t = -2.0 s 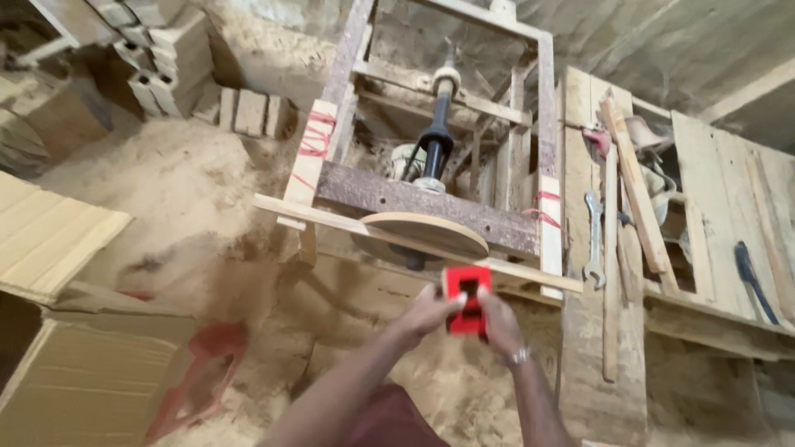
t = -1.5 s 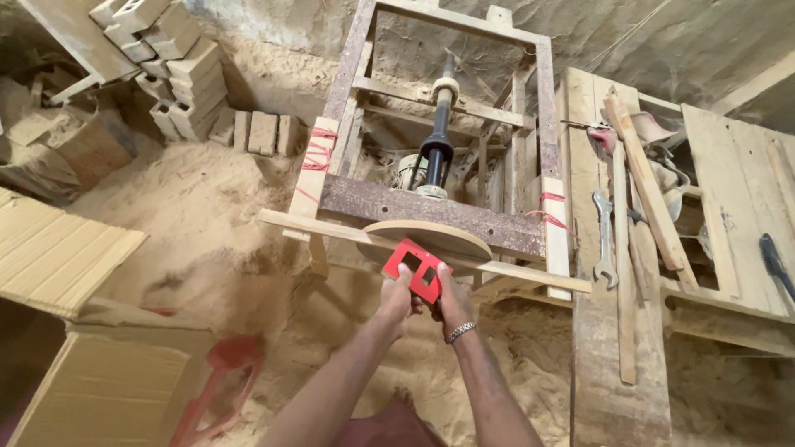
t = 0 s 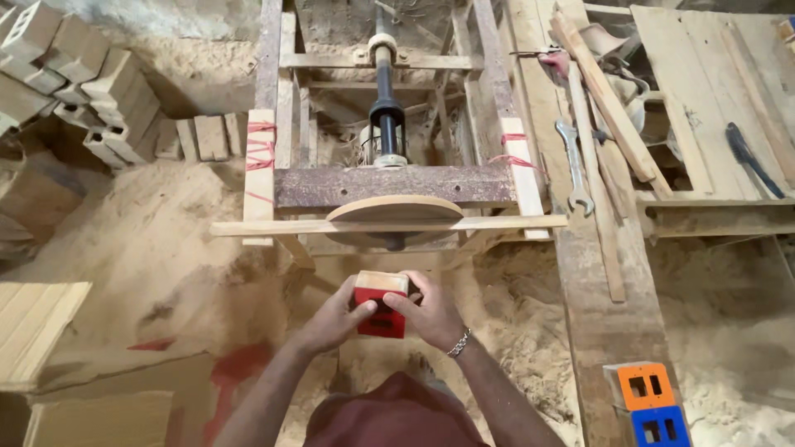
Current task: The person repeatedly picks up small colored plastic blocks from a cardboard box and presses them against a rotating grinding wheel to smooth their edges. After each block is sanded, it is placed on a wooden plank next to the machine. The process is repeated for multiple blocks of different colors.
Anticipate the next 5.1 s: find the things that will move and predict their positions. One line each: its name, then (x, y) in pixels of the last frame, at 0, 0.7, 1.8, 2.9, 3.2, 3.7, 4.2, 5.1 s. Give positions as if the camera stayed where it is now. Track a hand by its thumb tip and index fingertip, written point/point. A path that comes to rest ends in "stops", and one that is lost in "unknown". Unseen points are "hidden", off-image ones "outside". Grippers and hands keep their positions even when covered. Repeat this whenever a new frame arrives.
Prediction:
red plastic-faced block: (380, 304) (382, 244) (395, 265) (375, 294) (371, 280) (377, 253) (373, 240) outside
left hand: (372, 302)/(375, 280) (362, 246)/(379, 257) (380, 267)/(383, 273) (364, 285)/(369, 271) (348, 280)/(365, 288) (360, 249)/(372, 269) (361, 228)/(365, 244) (576, 434)/(580, 400)
right hand: (391, 300)/(396, 283) (401, 224)/(396, 239) (419, 255)/(406, 255) (381, 285)/(387, 264) (386, 258)/(385, 260) (392, 230)/(391, 252) (398, 232)/(386, 240) outside

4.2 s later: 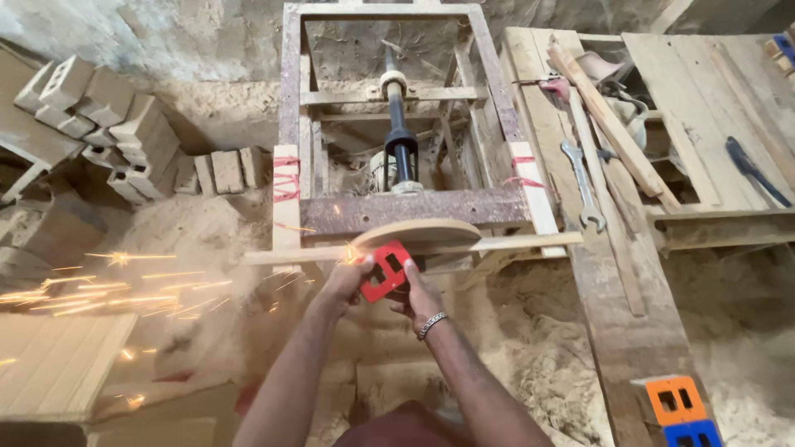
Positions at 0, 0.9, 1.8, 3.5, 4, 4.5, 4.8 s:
red plastic-faced block: (386, 272) outside outside hidden hidden hidden hidden
orange plastic-faced block: (676, 400) (676, 400) (645, 324) hidden hidden hidden (625, 274)
blue plastic-faced block: (692, 436) (692, 436) (668, 368) hidden hidden hidden hidden
orange plastic-faced block: hidden outside (644, 404) hidden hidden hidden hidden
left hand: (373, 262)/(378, 277) outside/(609, 420) (618, 357)/(615, 334) outside outside outside outside
right hand: (411, 263)/(398, 271) outside outside (433, 370)/(437, 365) unknown

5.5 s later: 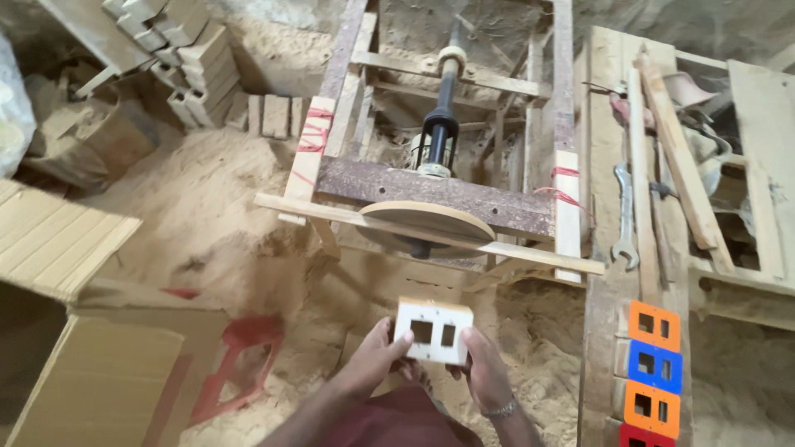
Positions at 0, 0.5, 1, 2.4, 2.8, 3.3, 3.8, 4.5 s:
white plastic-faced block: (434, 332) (403, 241) (455, 253) (409, 308) (396, 244) (427, 258) (481, 266) (386, 247)
left hand: (410, 332)/(412, 331) (382, 236)/(393, 247) (434, 245)/(431, 258) (391, 242)/(404, 257) (378, 247)/(386, 263) (414, 252)/(419, 271) (469, 260)/(469, 279) (381, 252)/(387, 254)
right hand: (469, 329)/(449, 337) (428, 242)/(414, 261) (484, 254)/(465, 271) (420, 275)/(409, 276) (412, 251)/(396, 270) (443, 256)/(427, 276) (500, 263)/(481, 285) (409, 250)/(394, 266)

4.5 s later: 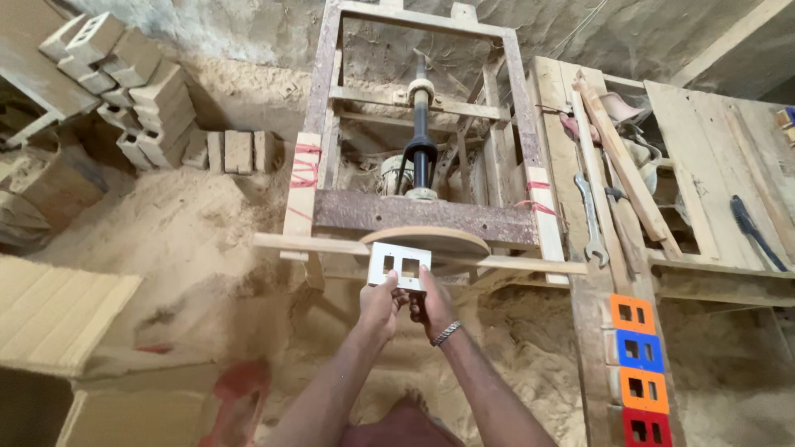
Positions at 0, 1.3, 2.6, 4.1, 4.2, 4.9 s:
white plastic-faced block: (399, 267) (447, 347) (474, 273) (419, 271) (415, 272) (412, 323)
left hand: (393, 272)/(398, 273) (434, 345)/(430, 333) (463, 264)/(458, 277) (401, 265)/(417, 282) (401, 262)/(415, 278) (397, 325)/(398, 307)
right hand: (424, 267)/(411, 285) (459, 329)/(463, 329) (490, 267)/(474, 289) (441, 261)/(432, 280) (441, 263)/(431, 281) (422, 322)/(425, 311)

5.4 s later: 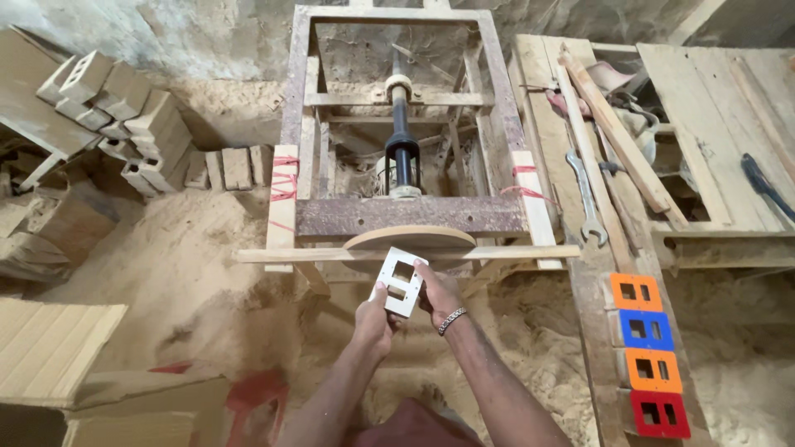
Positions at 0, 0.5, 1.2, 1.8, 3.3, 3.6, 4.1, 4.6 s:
white plastic-faced block: (399, 282) (387, 282) (385, 274) (410, 279) (402, 319) (394, 282) (387, 275) (379, 280)
left hand: (380, 284)/(395, 291) (368, 273)/(380, 286) (371, 270)/(380, 285) (392, 284)/(401, 295) (398, 296)/(398, 297) (372, 295)/(382, 306) (366, 270)/(384, 287) (360, 274)/(377, 288)
right hand: (418, 265)/(414, 276) (406, 264)/(404, 283) (410, 270)/(406, 282) (431, 272)/(421, 276) (418, 291)/(411, 302) (416, 267)/(410, 280) (409, 260)/(404, 280) (400, 259)/(396, 278)

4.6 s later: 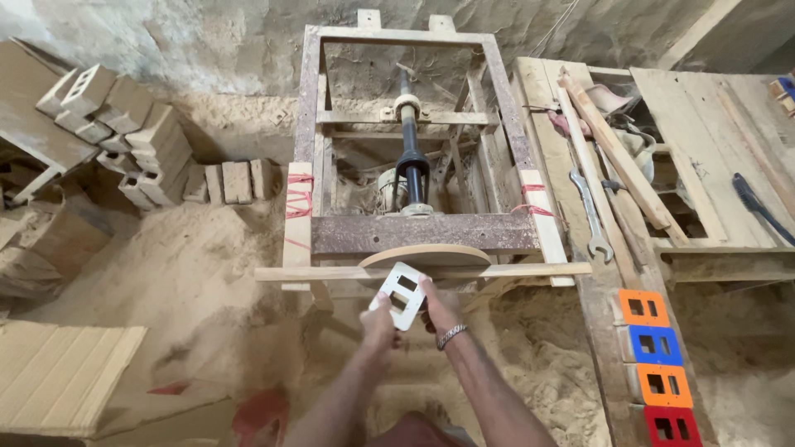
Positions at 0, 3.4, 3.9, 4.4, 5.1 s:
white plastic-faced block: (401, 296) hidden (672, 310) stops
blue plastic-faced block: hidden hidden outside (438, 370) (431, 305)
left hand: (383, 290)/(399, 304) outside outside (479, 431)/(475, 397) (415, 314)/(416, 318)

